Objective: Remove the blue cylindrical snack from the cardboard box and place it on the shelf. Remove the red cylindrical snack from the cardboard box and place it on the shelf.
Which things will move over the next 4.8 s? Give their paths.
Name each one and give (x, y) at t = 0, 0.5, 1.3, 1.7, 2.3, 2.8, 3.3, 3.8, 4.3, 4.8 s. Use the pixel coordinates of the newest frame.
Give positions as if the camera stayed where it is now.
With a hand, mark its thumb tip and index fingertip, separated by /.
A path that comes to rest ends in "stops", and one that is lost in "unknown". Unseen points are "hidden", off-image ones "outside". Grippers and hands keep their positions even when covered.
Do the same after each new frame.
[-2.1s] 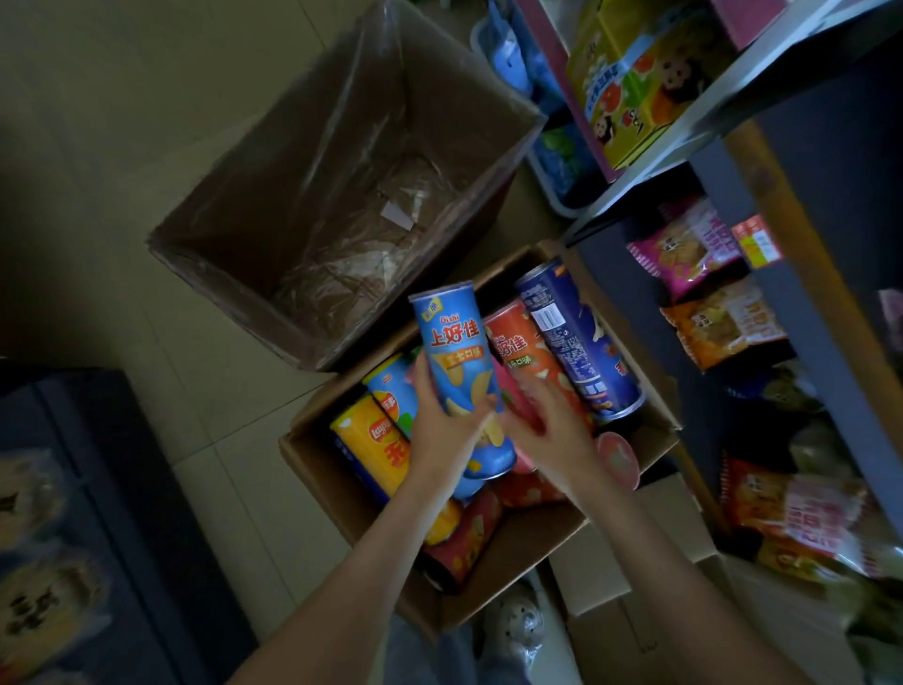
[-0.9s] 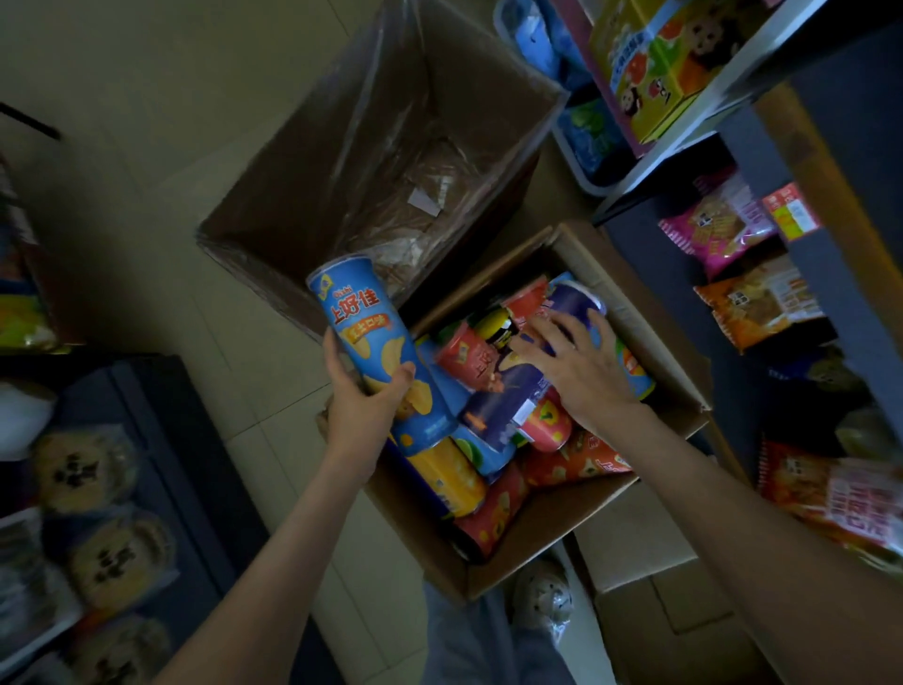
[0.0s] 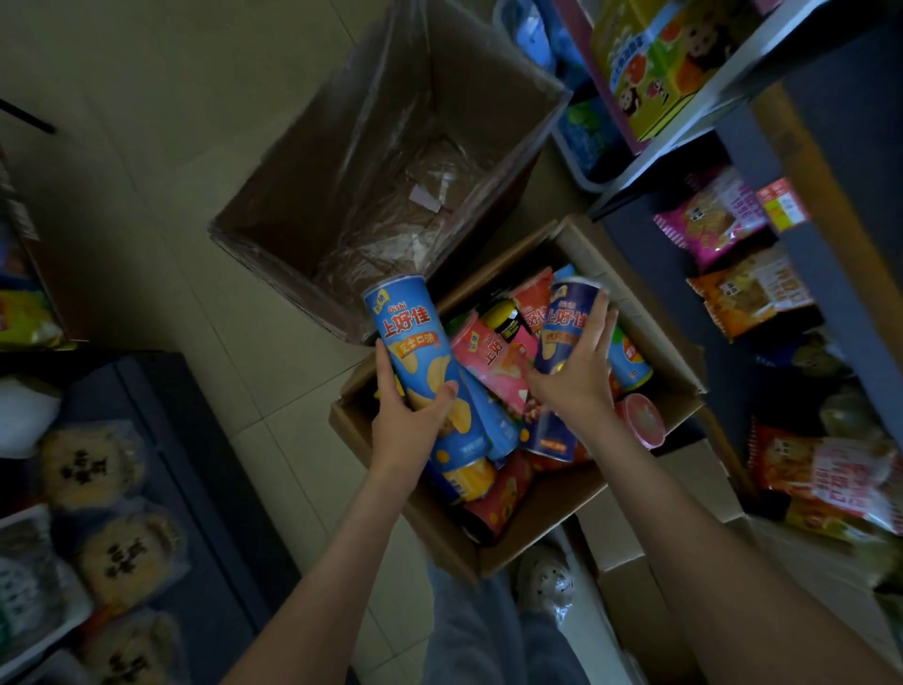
light blue Oishi chip can: (426, 371) (716, 371) hidden hidden hidden hidden hidden hidden hidden hidden
dark blue Oishi chip can: (564, 367) outside hidden hidden hidden hidden hidden hidden hidden hidden
left hand: (451, 379)/(381, 338) (716, 435)/(607, 223) unknown
right hand: (515, 360)/(603, 288) outside unknown

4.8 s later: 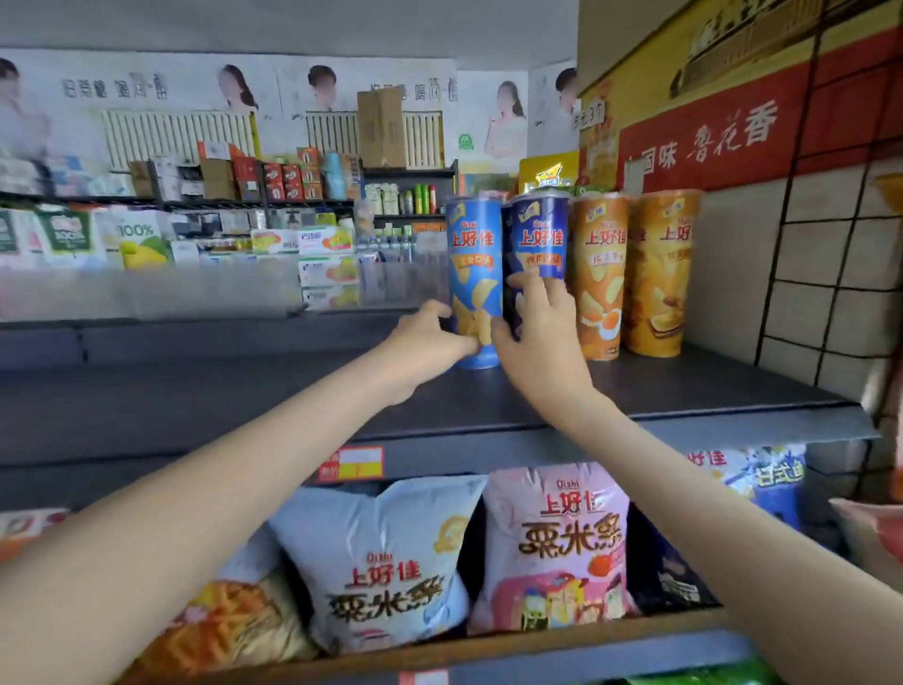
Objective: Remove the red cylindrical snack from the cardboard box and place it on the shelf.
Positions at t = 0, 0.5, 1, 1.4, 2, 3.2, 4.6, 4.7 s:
left hand: (481, 341)/(455, 308) outside unknown
right hand: (498, 324)/(513, 289) outside outside unknown

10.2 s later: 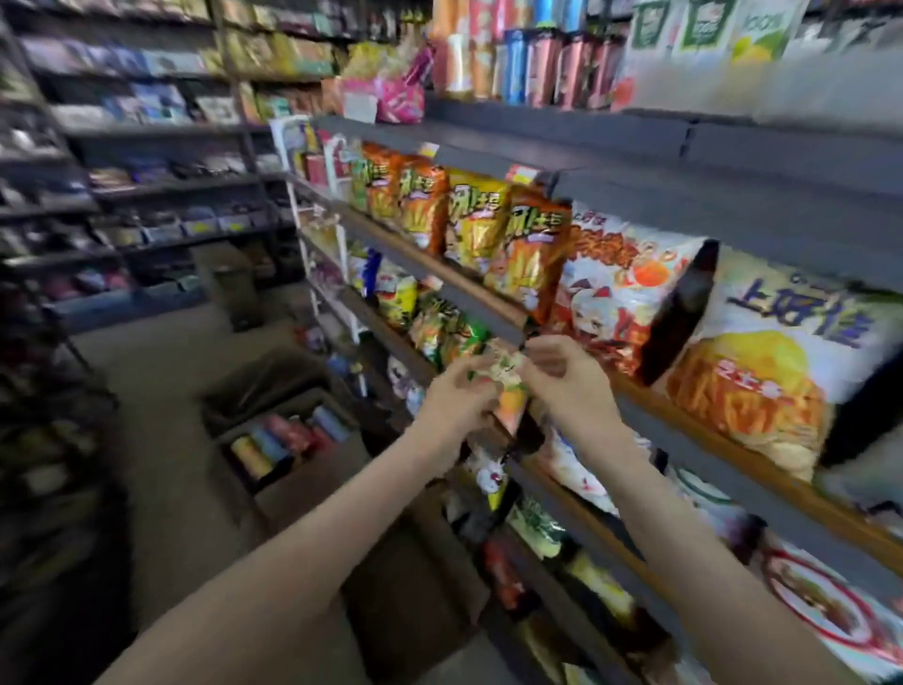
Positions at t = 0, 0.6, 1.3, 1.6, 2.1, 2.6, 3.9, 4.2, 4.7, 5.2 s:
pink Oishi chip can: (286, 432) (286, 432) (286, 432) (286, 432) (285, 434) (270, 416) (217, 430) (203, 446) (192, 457) (204, 375)
yellow Lay's chip can: (251, 456) (251, 456) (251, 456) (251, 456) (251, 456) (251, 456) (251, 456) (249, 457) (243, 461) (250, 365)
left hand: (501, 385)/(501, 366) (159, 414)/(157, 408) (213, 419)/(204, 420) (247, 441)/(232, 443) (270, 439)/(260, 431) (276, 420)/(259, 415) (221, 425)/(216, 433) (204, 443)/(197, 447) (195, 455)/(184, 456) (204, 376)/(200, 372)
right hand: (520, 363)/(521, 348) (250, 377)/(263, 371) (288, 397)/(300, 392) (280, 428)/(294, 419) (283, 447)/(298, 432) (267, 430)/(282, 417) (251, 452)/(264, 439) (244, 466)/(260, 451) (239, 472)/(250, 449) (238, 373)/(261, 350)

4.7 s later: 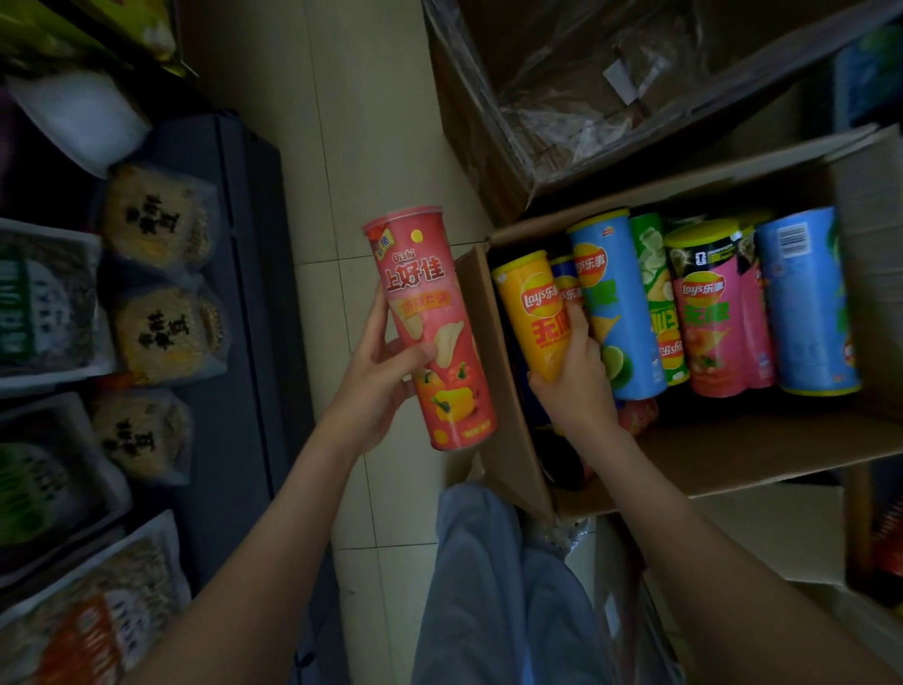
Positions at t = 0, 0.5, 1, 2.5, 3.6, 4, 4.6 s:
pink Oishi chip can: (430, 329) (708, 181) hidden hidden hidden hidden hidden
yellow Lay's chip can: (545, 332) outside hidden hidden hidden hidden hidden
left hand: (442, 352)/(403, 283) (857, 265)/outside unknown
right hand: (529, 371)/(569, 301) outside unknown

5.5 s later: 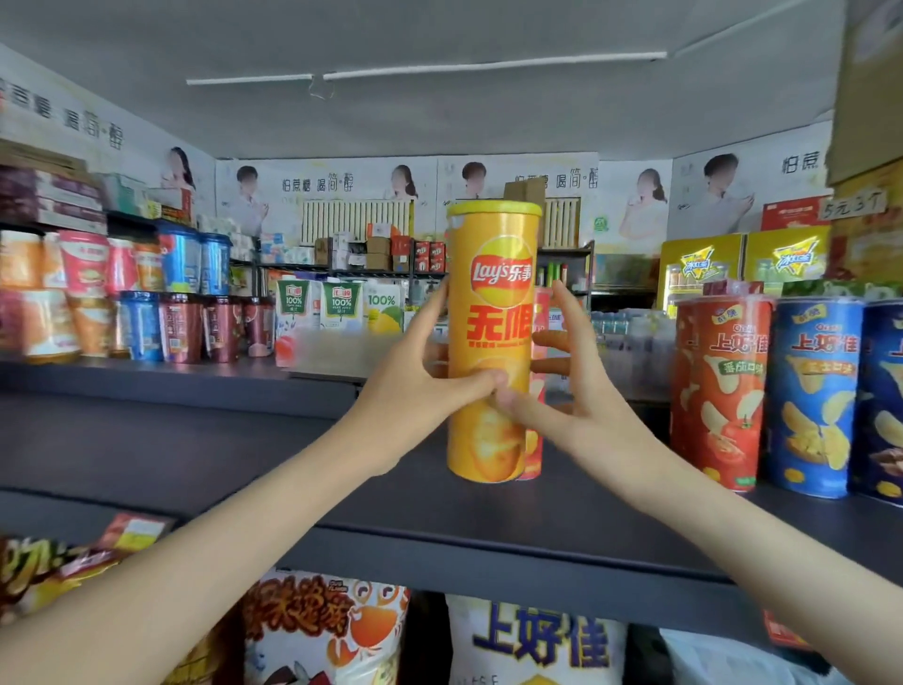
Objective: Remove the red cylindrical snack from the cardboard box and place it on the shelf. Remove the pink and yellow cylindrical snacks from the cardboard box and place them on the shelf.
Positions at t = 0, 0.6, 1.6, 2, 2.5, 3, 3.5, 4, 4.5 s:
pink Oishi chip can: (536, 410) (521, 379) (635, 378) (636, 375) (634, 375) (654, 371) hidden hidden hidden
yellow Lay's chip can: (491, 342) (442, 377) (505, 373) (517, 370) (515, 369) (507, 390) (507, 390) hidden hidden
left hand: (517, 380)/(460, 272) (454, 394)/(423, 325) (536, 410)/(501, 327) (541, 405)/(515, 329) (537, 408)/(511, 331) (541, 455)/(536, 411) outside unknown
right hand: (494, 397)/(549, 283) (493, 409)/(554, 330) (614, 411)/(643, 373) (613, 407)/(651, 343) (613, 413)/(651, 342) (565, 427)/(572, 393) outside unknown

